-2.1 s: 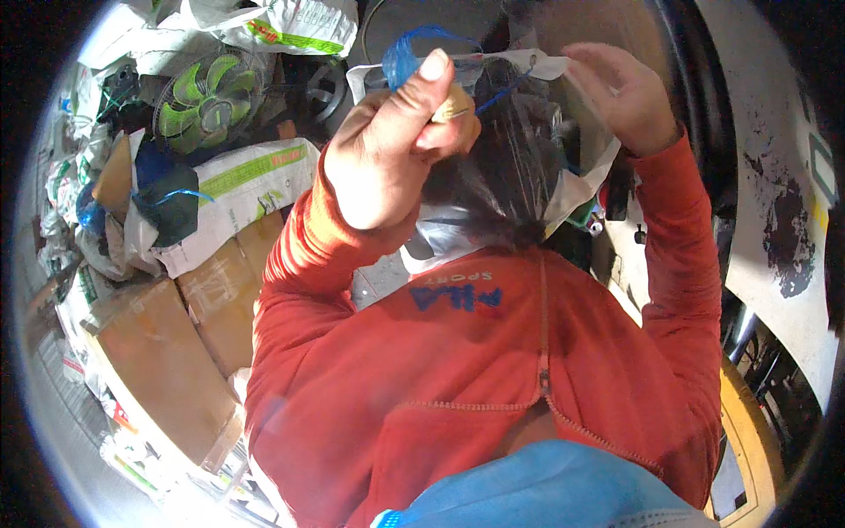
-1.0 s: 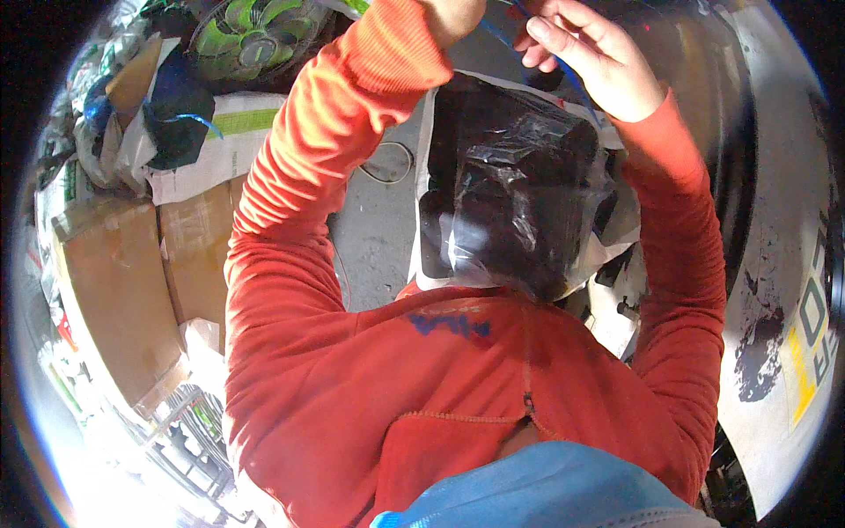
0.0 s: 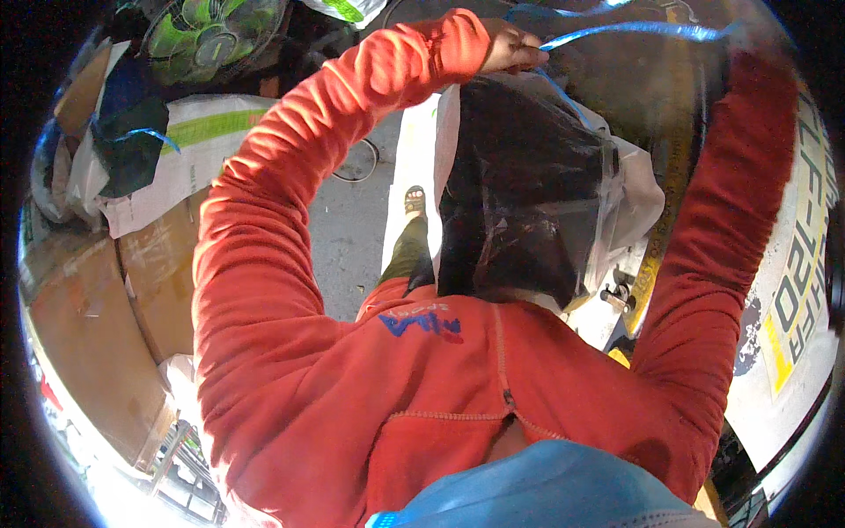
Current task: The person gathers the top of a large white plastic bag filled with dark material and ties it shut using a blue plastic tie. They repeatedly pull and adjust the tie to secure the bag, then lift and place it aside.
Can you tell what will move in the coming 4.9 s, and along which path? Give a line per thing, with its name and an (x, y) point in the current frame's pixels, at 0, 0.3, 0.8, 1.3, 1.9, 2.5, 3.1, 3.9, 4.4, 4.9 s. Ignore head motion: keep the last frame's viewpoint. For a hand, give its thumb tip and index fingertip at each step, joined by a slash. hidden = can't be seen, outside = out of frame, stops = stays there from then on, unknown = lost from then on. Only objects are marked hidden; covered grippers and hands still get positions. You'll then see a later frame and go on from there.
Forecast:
blue plastic tie: (621, 29) (546, 44) (554, 84) (549, 84) (551, 85) (530, 81) (528, 87) (529, 86) (530, 88) (543, 70)
left hand: (547, 66)/(530, 68) (532, 71)/(531, 49) (521, 59)/(520, 51) (511, 60)/(512, 58) (503, 59)/(513, 60) (504, 61)/(517, 60) (482, 67)/(494, 67) (490, 77)/(503, 61) (490, 88)/(506, 59) (508, 105)/(499, 84)

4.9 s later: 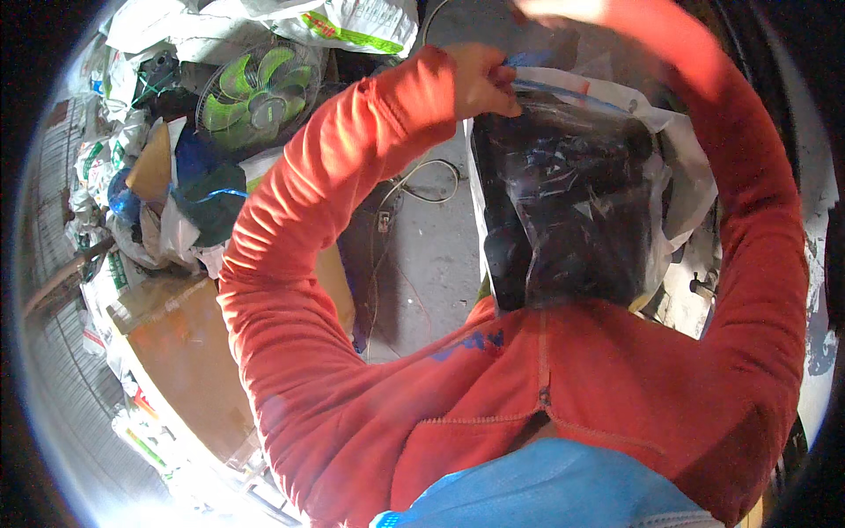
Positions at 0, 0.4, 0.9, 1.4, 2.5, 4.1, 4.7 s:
large white sack with dark contents: (578, 191) (564, 198) (579, 191) (579, 191) (579, 191) (594, 223) (579, 219)
blue plastic tie: (531, 61) (515, 92) (351, 47) (472, 52) (597, 155) (546, 233) (580, 203)
left hand: (510, 108)/(498, 90) (496, 73)/(487, 69) (471, 77)/(504, 60) (471, 126)/(496, 149) (514, 197)/(524, 226) (568, 164)/(556, 198) (561, 210)/(562, 214)
right hand: (541, 74)/(527, 68) (502, 118)/(506, 108) (200, 88)/(254, 32) unknown

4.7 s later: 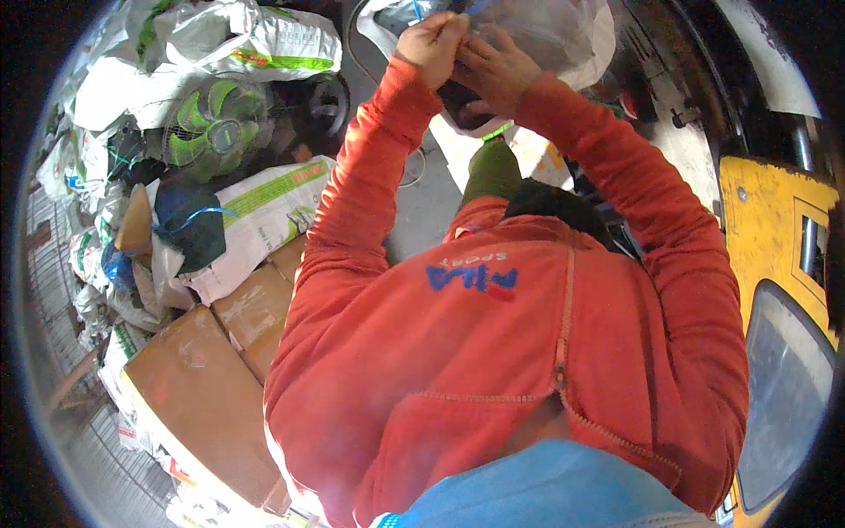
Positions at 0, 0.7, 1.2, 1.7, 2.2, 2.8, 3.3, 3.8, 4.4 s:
large white sack with dark contents: (502, 59) (488, 43) (483, 41) (485, 50) (486, 33) (487, 48) (490, 41) (499, 37) (506, 35)
blue plastic tie: (469, 13) (519, 43) (512, 52) (512, 42) (519, 36) (521, 34) (530, 32) (552, 20) (566, 26)
left hand: (456, 25)/(463, 34) (479, 75)/(469, 79) (469, 94)/(464, 94) (465, 77)/(457, 81) (477, 67)/(468, 76) (477, 67)/(469, 77) (476, 72)/(468, 78) (499, 70)/(476, 78) (516, 108)/(491, 79)
right hand: (474, 110)/(444, 68) (475, 121)/(491, 126) (482, 124)/(486, 102) (622, 39)/(612, 33) outside (542, 11)/outside outside (527, 130)/(516, 111) (573, 119)/(561, 113)

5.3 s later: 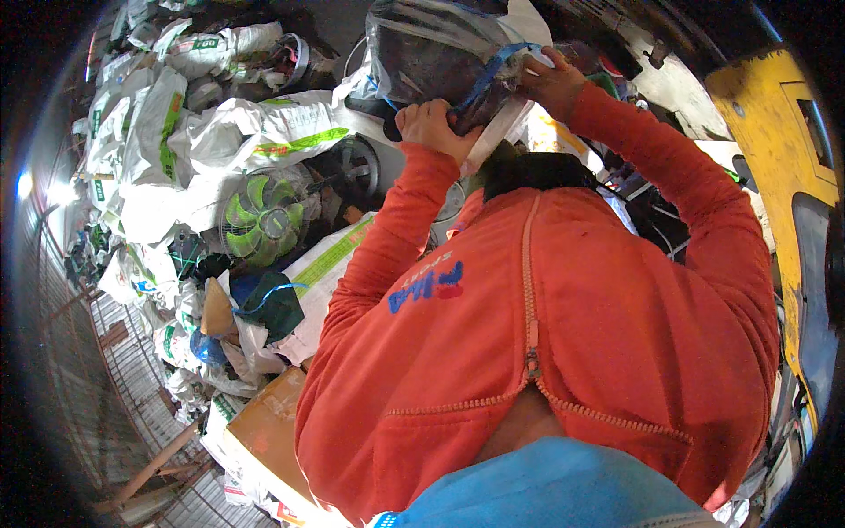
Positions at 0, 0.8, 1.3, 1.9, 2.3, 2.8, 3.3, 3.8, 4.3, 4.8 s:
large white sack with dark contents: (442, 63) (440, 67) (444, 68) (434, 83) (443, 101) (443, 80) (444, 93) (442, 76) (439, 88) (438, 83)
blue plastic tie: (499, 61) (499, 68) (506, 73) (458, 120) (563, 106) (435, 119) (463, 73) (461, 125) (450, 113) (453, 105)
left hand: (477, 130)/(449, 117) (478, 136)/(449, 119) (478, 135)/(451, 116) (460, 136)/(446, 118) (449, 127)/(430, 127) (471, 123)/(441, 112) (466, 131)/(441, 123) (476, 117)/(440, 110) (470, 129)/(440, 108) (473, 126)/(437, 106)
right hand: (537, 90)/(517, 83) (531, 92)/(510, 85) (524, 109)/(512, 94) (484, 120)/(464, 106) (702, 126)/(686, 113) (477, 144)/(457, 142) (532, 101)/(513, 94) (497, 116)/(480, 108) (484, 137)/(472, 135) (507, 126)/(486, 118)

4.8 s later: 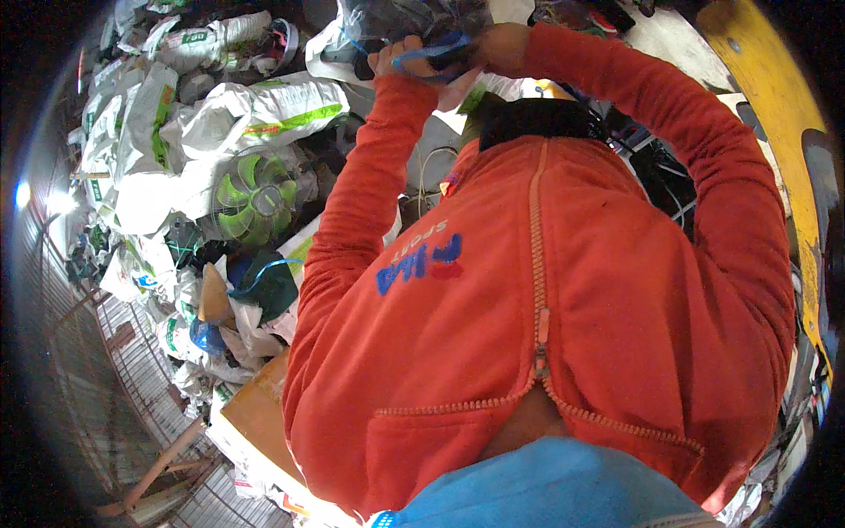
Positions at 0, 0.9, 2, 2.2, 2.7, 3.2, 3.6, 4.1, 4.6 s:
large white sack with dark contents: (416, 29) (415, 25) (406, 23) (405, 20) (407, 21) (409, 25) (419, 26) (438, 35) (445, 28)
blue plastic tie: (433, 50) (453, 66) (430, 69) (433, 67) (433, 56) (435, 56) (438, 69) (455, 67) (473, 69)
left hand: (456, 69)/(417, 53) (447, 68)/(417, 53) (433, 72)/(413, 53) (436, 73)/(415, 51) (434, 73)/(412, 51) (431, 68)/(408, 51) (431, 66)/(412, 53) (437, 59)/(425, 47) (440, 58)/(429, 44)
right hand: (492, 66)/(468, 60) (484, 71)/(478, 65) (474, 78)/(462, 75) (484, 71)/(478, 68) (473, 66)/(465, 57) (473, 77)/(469, 69) (458, 99)/(467, 86) (486, 96)/(477, 88) (491, 87)/(475, 74)

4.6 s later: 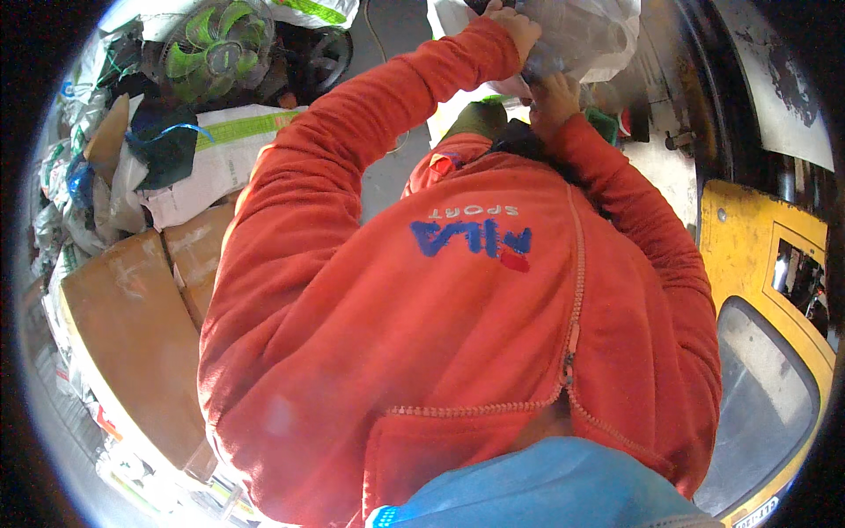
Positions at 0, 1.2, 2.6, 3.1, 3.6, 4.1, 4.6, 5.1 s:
large white sack with dark contents: (548, 37) (553, 41) outside outside outside (521, 23) (516, 10) outside
blue plastic tie: (531, 79) (557, 124) (605, 47) outside outside outside outside outside
left hand: (524, 52)/(524, 35) (519, 60)/(522, 37) (537, 53)/(537, 77) outside outside outside outside outside
right hand: (531, 103)/(529, 85) (580, 146)/(582, 138) outside outside outside outside/(633, 1) outside outside

